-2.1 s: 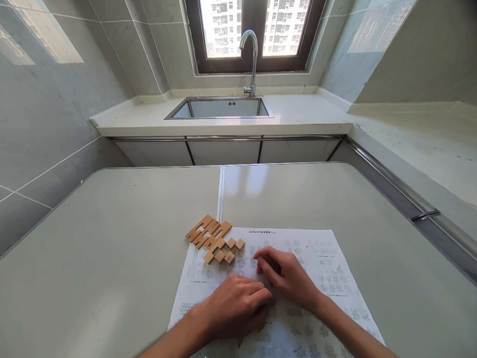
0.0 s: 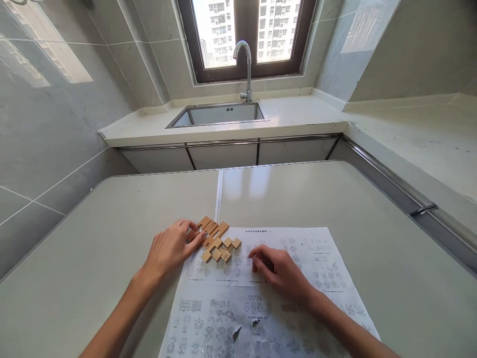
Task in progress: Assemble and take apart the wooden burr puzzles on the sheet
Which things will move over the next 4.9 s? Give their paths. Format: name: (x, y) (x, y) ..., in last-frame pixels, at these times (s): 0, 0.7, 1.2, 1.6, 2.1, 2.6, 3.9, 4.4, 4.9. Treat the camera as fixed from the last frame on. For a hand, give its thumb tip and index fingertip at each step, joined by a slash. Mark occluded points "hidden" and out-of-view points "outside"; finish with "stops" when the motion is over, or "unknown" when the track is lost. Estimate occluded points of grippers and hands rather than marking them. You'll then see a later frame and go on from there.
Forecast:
notched brown wooden puzzle slat: (201, 225) (206, 222) (206, 221) (202, 221) (202, 219) hidden (258, 237) (260, 257) (257, 257)
slotted brown wooden puzzle slats: (214, 232) (216, 231) (216, 230) (212, 232) (212, 231) (271, 251) (282, 254) (281, 256) (279, 259)
left hand: (203, 232)/(196, 236) (218, 232)/(203, 239) (213, 234)/(200, 236) (210, 233)/(196, 237) (213, 234)/(198, 234) (268, 264)/(260, 261) (244, 242)/(246, 254) (250, 252)/(248, 268) (245, 247)/(245, 266)
right hand: (255, 259)/(250, 263) (255, 259)/(251, 263) (255, 259)/(251, 263) (255, 258)/(251, 263) (251, 264)/(250, 265) (270, 247)/(251, 239) (273, 231)/(261, 235) (275, 228)/(262, 233) (270, 233)/(262, 235)

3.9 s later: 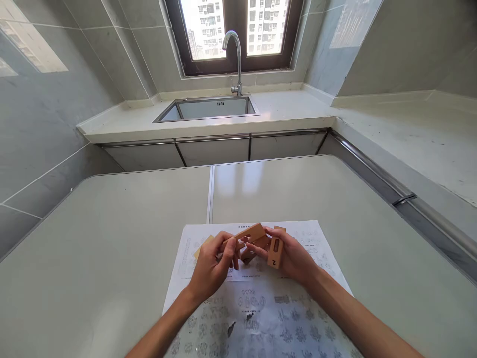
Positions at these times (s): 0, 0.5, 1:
notched brown wooden puzzle slat: (250, 234) (253, 254) (250, 253)
left hand: (236, 239)/(238, 251) (243, 249)/(240, 265) (237, 244)/(238, 263)

